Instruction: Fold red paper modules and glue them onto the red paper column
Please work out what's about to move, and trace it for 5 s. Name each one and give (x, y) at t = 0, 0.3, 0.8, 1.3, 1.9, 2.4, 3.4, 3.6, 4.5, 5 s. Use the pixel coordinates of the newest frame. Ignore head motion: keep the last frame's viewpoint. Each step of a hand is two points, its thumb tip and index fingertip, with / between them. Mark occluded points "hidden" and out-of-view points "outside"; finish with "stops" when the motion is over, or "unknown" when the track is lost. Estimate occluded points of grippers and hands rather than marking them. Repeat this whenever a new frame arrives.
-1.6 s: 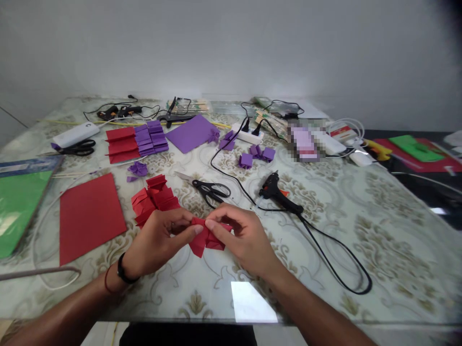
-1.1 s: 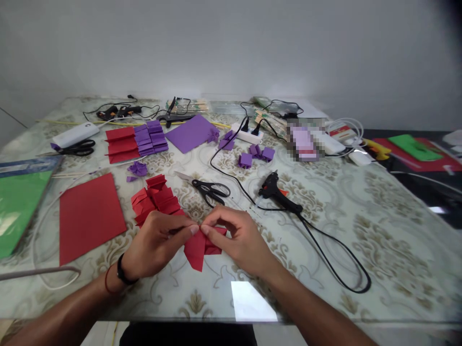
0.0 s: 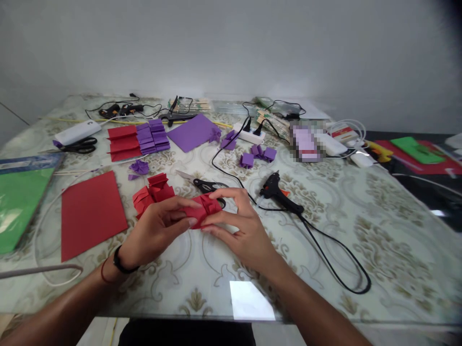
red folded paper module: (202, 210) (204, 211) (203, 207) (197, 211) (200, 213) (192, 213) (201, 225) (200, 227) (199, 224) (201, 235)
left hand: (199, 220)/(203, 209) (206, 229)/(206, 215) (198, 216)/(190, 213) (204, 226)/(195, 202) (205, 223)/(202, 225) (199, 214)/(201, 221) (202, 219)/(204, 225) (200, 221)/(203, 227) (205, 230)/(208, 212) (207, 229)/(204, 228)
right hand: (202, 224)/(201, 227) (202, 220)/(207, 205) (199, 220)/(197, 218) (200, 218)/(209, 228) (198, 224)/(207, 229) (195, 225)/(204, 232) (205, 218)/(206, 227) (203, 219)/(206, 228) (208, 216)/(211, 228) (206, 231)/(212, 240)

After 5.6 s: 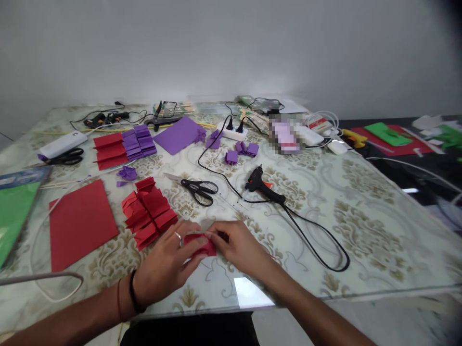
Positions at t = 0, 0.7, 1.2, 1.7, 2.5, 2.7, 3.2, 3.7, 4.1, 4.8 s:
black hot glue gun: (261, 185) (263, 185) (281, 197) (241, 244) (238, 245) (238, 246) (239, 245) (243, 242) (243, 238) (243, 238)
left hand: (199, 250)/(208, 240) (193, 248)/(209, 245) (203, 249)/(208, 232) (208, 249)/(208, 232) (209, 249)/(208, 233) (209, 249)/(208, 233) (209, 249)/(210, 232) (206, 247)/(209, 231) stops
right hand: (206, 233)/(206, 246) (263, 194)/(263, 181) (266, 209)/(270, 206) (236, 247)/(239, 251) (230, 250)/(239, 251) (230, 250)/(241, 252) (231, 249)/(241, 251) (235, 247)/(243, 249) (235, 243)/(246, 246) (237, 242)/(241, 244)

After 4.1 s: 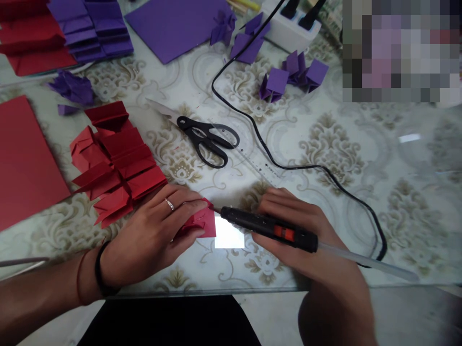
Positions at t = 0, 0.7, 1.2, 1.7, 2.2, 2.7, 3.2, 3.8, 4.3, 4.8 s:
black hot glue gun: (269, 228) (268, 228) (266, 234) (264, 236) (296, 211) (328, 175) stops
left hand: (200, 225)/(209, 207) (202, 226)/(209, 206) (203, 227)/(205, 219) (203, 228)/(205, 222) (200, 227)/(204, 223) (200, 230)/(205, 223) (197, 233)/(207, 224) (194, 235)/(201, 232) (195, 235)/(199, 230) (193, 229)/(203, 217)
right hand: (247, 226)/(265, 234) (251, 226)/(257, 230) (250, 232)/(258, 236) (249, 234)/(258, 240) (263, 214)/(275, 217) (325, 183)/(330, 169) (241, 233)/(207, 224) (235, 221)/(207, 210) (237, 217)/(213, 204) (218, 214)/(218, 213)

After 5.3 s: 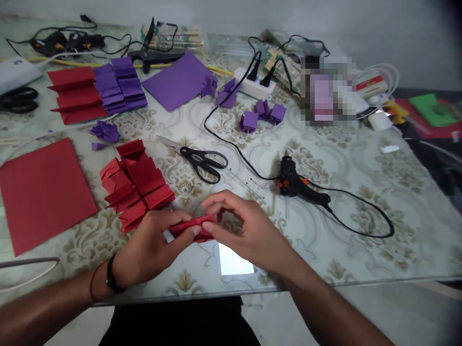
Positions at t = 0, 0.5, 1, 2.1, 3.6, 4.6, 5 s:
red folded paper module: (193, 229) (196, 233) (195, 234) (206, 209) (201, 231) (194, 229) (192, 238)
left hand: (201, 225)/(198, 238) (199, 223)/(187, 241) (199, 225)/(195, 236) (157, 213)/(157, 233) (190, 223)/(178, 257) (200, 229)/(183, 247) (198, 235)/(177, 249)
right hand: (203, 224)/(203, 215) (201, 226)/(217, 238) (202, 216)/(210, 233) (218, 199)/(223, 212) (202, 241)/(206, 239) (202, 229)/(214, 238) (204, 221)/(207, 232)

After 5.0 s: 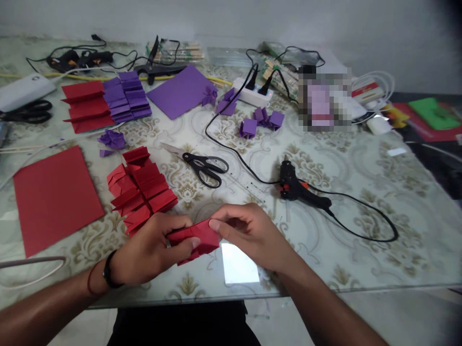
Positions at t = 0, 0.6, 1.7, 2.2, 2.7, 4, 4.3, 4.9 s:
red folded paper module: (195, 240) (195, 240) (209, 234) stops
black hot glue gun: (297, 187) (297, 187) (322, 222) (259, 262) (254, 261) (256, 266) (256, 268) (258, 273)
left hand: (200, 237)/(180, 251) (199, 236)/(181, 251) (196, 241)/(206, 243) (202, 242)/(210, 247) (198, 245)/(206, 251) (199, 245)/(213, 249) (201, 246)/(218, 242) (201, 247)/(213, 246)
right hand: (206, 223)/(209, 235) (229, 199)/(228, 207) (291, 219)/(295, 221) (243, 260)/(246, 262) (245, 255)/(253, 265) (244, 256)/(259, 269) (247, 257)/(263, 271) (246, 265)/(265, 277)

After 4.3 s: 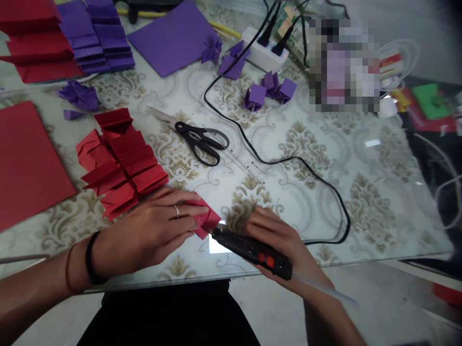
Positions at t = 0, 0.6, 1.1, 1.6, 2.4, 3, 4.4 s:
black hot glue gun: (252, 251) (253, 256) (252, 257) (254, 254) (292, 232) (271, 194) (271, 194)
left hand: (192, 229)/(212, 225) (193, 230)/(206, 228) (190, 228)/(200, 233) (188, 228)/(201, 230) (193, 230)/(205, 229) (200, 226)/(209, 221) (199, 222)/(210, 220)
right hand: (242, 240)/(257, 253) (241, 248)/(259, 258) (240, 251)/(256, 260) (239, 250)/(253, 257) (259, 228)/(264, 230) (285, 229)/(269, 215) (223, 245)/(198, 224)

